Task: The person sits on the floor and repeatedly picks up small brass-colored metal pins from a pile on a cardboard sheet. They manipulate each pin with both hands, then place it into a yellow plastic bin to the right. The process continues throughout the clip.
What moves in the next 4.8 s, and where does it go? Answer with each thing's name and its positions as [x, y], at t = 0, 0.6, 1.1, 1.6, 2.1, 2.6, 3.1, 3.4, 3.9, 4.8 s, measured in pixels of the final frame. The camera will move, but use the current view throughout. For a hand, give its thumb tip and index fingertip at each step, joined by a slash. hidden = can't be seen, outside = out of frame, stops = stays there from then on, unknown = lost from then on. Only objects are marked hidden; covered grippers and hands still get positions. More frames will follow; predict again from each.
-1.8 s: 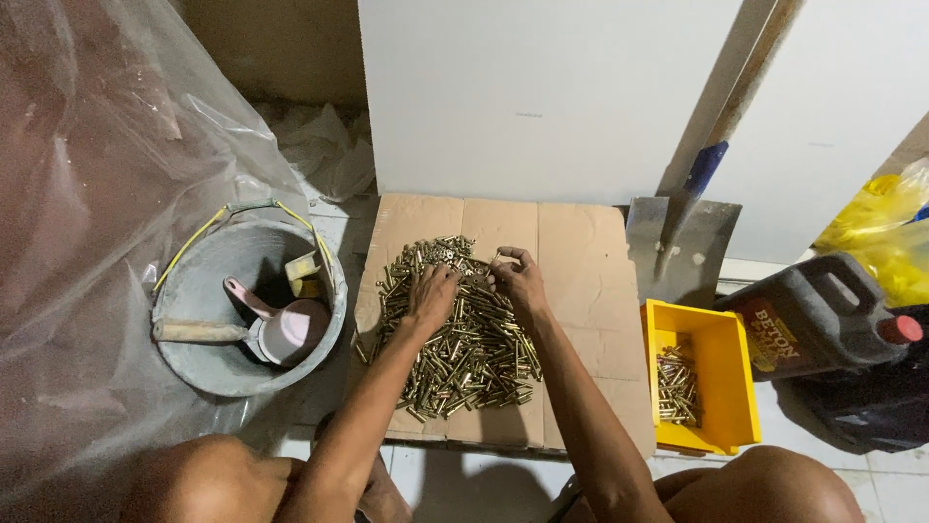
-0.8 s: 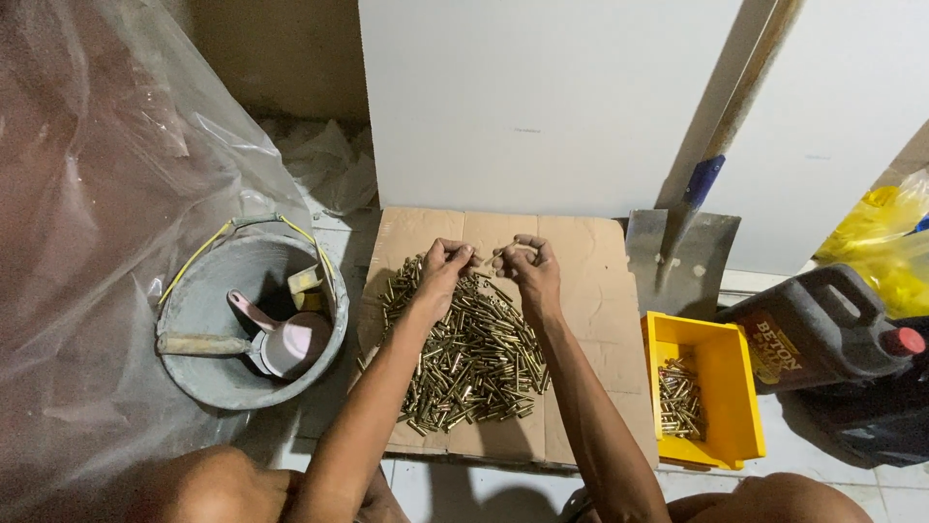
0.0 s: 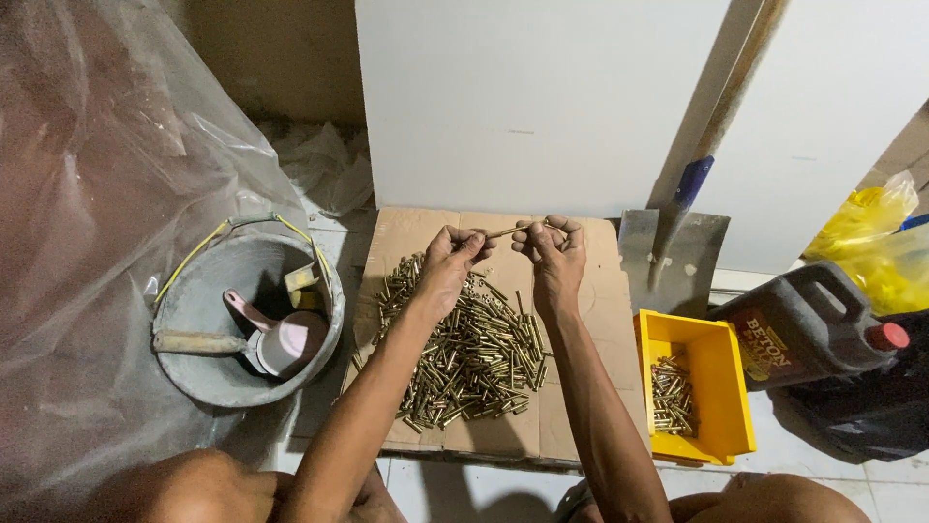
brass-colored metal pin: [502, 232] [504, 241] [495, 249] [465, 256] [426, 246] [420, 247] [425, 252] [422, 251] [424, 249] [431, 250]
left hand: [481, 233]/[472, 235] [496, 247]/[486, 249] [491, 262]/[486, 231] [465, 264]/[467, 241] [441, 252]/[427, 238] [433, 250]/[415, 239] [432, 248]/[416, 242] [431, 249]/[417, 245] [435, 247]/[421, 242] [439, 250]/[431, 242]
right hand: [536, 224]/[551, 219] [523, 227]/[538, 222] [502, 241]/[508, 232] [499, 274]/[501, 268] [485, 303]/[483, 298] [490, 306]/[487, 298] [491, 298]/[489, 295] [493, 275]/[490, 285] [489, 301]/[490, 292] [493, 301]/[494, 293]

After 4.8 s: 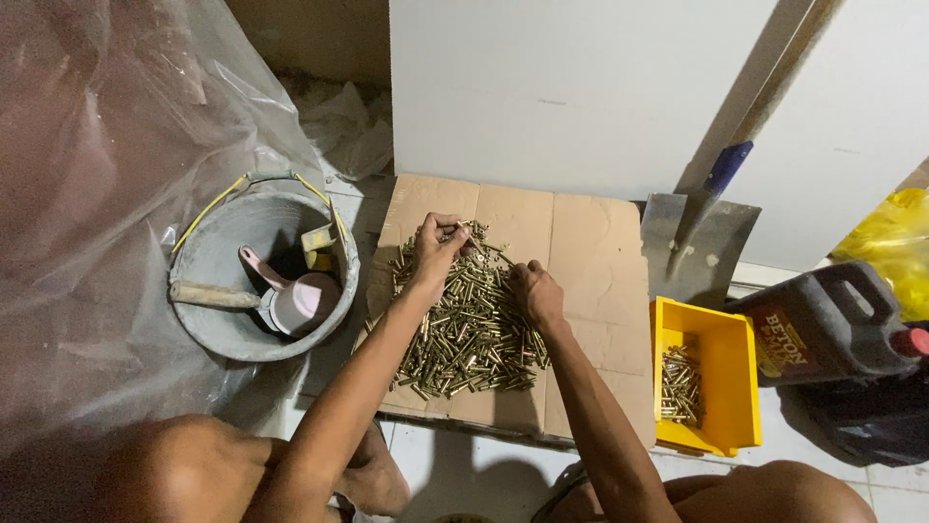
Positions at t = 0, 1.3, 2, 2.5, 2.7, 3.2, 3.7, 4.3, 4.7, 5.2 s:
brass-colored metal pin: [454, 227] [471, 205] [498, 222] [481, 214] [472, 210] [466, 209] [478, 213] [478, 214] [491, 213] [494, 217]
left hand: [464, 228]/[455, 219] [481, 209]/[454, 194] [497, 223]/[504, 221] [484, 214]/[478, 212] [474, 211]/[469, 209] [464, 209]/[461, 207] [476, 211]/[473, 213] [477, 212]/[479, 214] [487, 212]/[484, 216] [491, 219]/[489, 222]
right hand: [513, 284]/[513, 275] [504, 230]/[510, 222] [520, 222]/[523, 218] [520, 228]/[514, 225] [515, 269]/[514, 263] [505, 272]/[493, 265] [501, 276]/[495, 270] [512, 210]/[516, 209] [499, 212]/[506, 212] [504, 219]/[511, 218]

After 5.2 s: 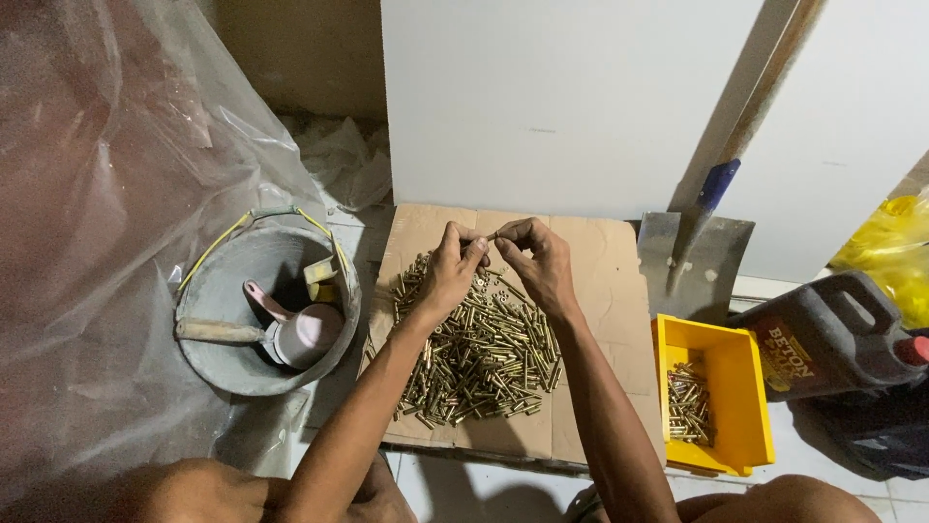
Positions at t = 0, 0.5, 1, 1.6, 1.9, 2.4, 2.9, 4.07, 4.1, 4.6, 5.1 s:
left hand: [480, 241]/[478, 245] [483, 241]/[479, 244] [483, 242]/[488, 249] [492, 244]/[487, 239] [498, 252]/[491, 239] [495, 259]/[493, 247] [488, 241]/[485, 232] stops
right hand: [493, 241]/[499, 240] [490, 246]/[495, 237] [485, 253]/[487, 239] [507, 295]/[503, 293] [504, 297]/[499, 292] [500, 292]/[501, 286] [502, 233]/[506, 222] [503, 233]/[504, 223] [502, 233]/[503, 222] [506, 237]/[506, 225] [510, 238]/[509, 226]

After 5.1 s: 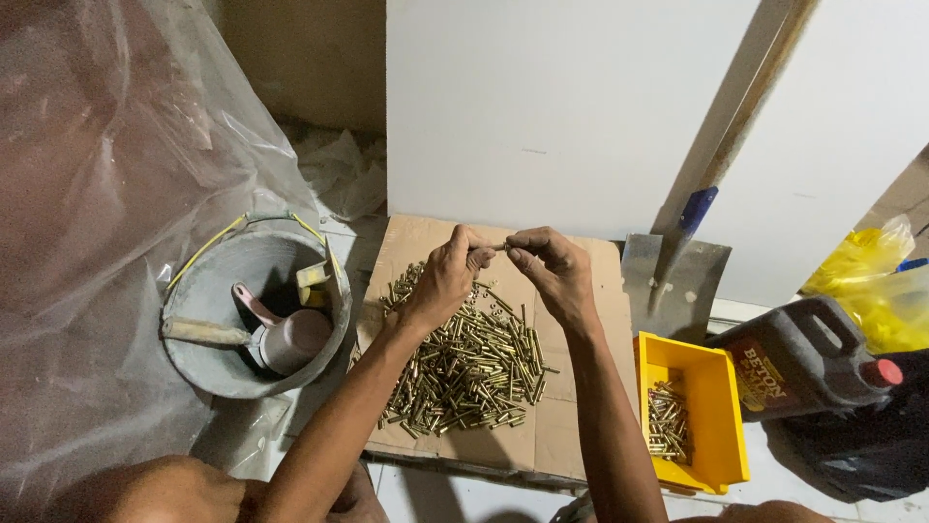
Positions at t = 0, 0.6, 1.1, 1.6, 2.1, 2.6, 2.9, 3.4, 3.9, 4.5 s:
brass-colored metal pin: [493, 248] [496, 251] [501, 252] [501, 252] [497, 246] [497, 259] [506, 236] [497, 244] [492, 243] [640, 290]
left hand: [489, 248]/[485, 251] [490, 250]/[482, 254] [499, 254]/[491, 257] [497, 253]/[488, 254] [490, 248]/[481, 251] [494, 260]/[486, 259] [498, 240]/[492, 233] [489, 233]/[487, 243] [490, 240]/[487, 241] [450, 295]/[449, 289]
right hand: [512, 251]/[510, 240] [505, 249]/[507, 248] [518, 237]/[520, 244] [513, 252]/[514, 255] [508, 254]/[508, 245] [510, 259]/[515, 263] [532, 246]/[532, 236] [511, 255]/[517, 249] [518, 254]/[525, 255] [654, 285]/[663, 284]

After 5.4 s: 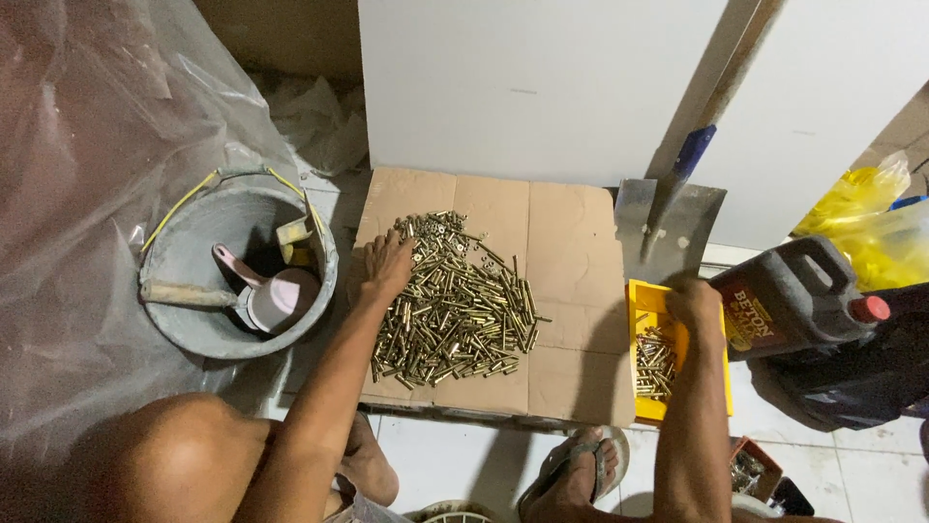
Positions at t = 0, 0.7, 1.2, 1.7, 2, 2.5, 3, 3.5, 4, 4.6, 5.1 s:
left hand: [412, 259]/[411, 247] [415, 258]/[411, 246] [400, 253]/[390, 232] [417, 259]/[414, 237] [382, 237]/[377, 219] [408, 259]/[396, 241] [396, 242]/[396, 225] [413, 264]/[409, 247] [421, 268]/[430, 254] [432, 273]/[436, 267] [430, 260]/[430, 262]
right hand: [667, 297]/[672, 297] [456, 254]/[443, 239] [442, 266]/[434, 259] [463, 271]/[455, 264] [471, 266]/[464, 261] [492, 262]/[488, 250] [498, 266]/[494, 257] [493, 276]/[493, 264] [476, 265]/[475, 257] [490, 258]/[484, 249] [489, 253]/[480, 237]

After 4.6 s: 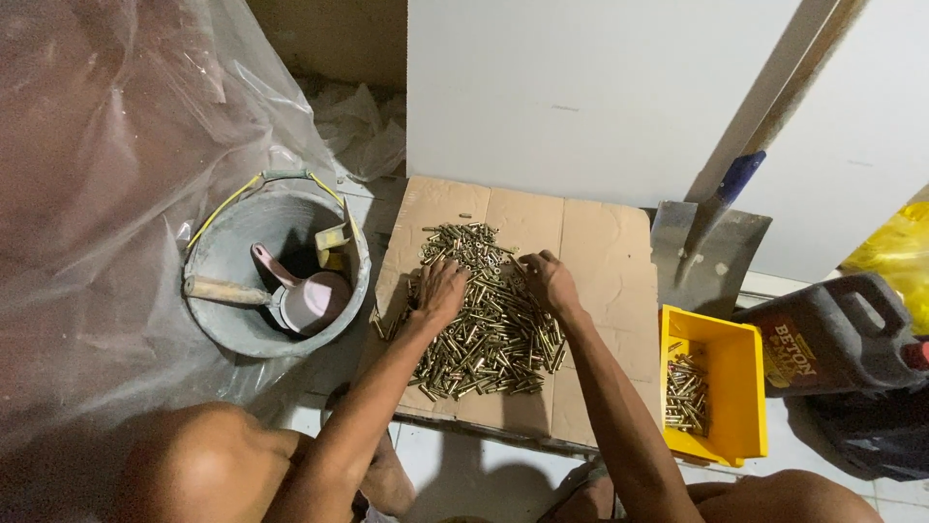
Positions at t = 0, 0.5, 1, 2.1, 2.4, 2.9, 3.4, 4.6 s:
brass-colored metal pin: hidden hidden [462, 265] [496, 254] [508, 245] [509, 243] [507, 246] [496, 226]
left hand: [464, 284]/[468, 278] [463, 270]/[462, 272] [466, 262]/[466, 264] [490, 265]/[493, 262] [493, 261]/[497, 258] [494, 253]/[497, 241] [504, 251]/[509, 243] [501, 225]/[500, 231]
right hand: [525, 273]/[519, 263] [524, 268]/[515, 251] [511, 270]/[493, 259] [525, 233]/[528, 223] [518, 232]/[521, 220] [514, 237]/[522, 227] [508, 246]/[515, 240] [513, 279]/[502, 272]

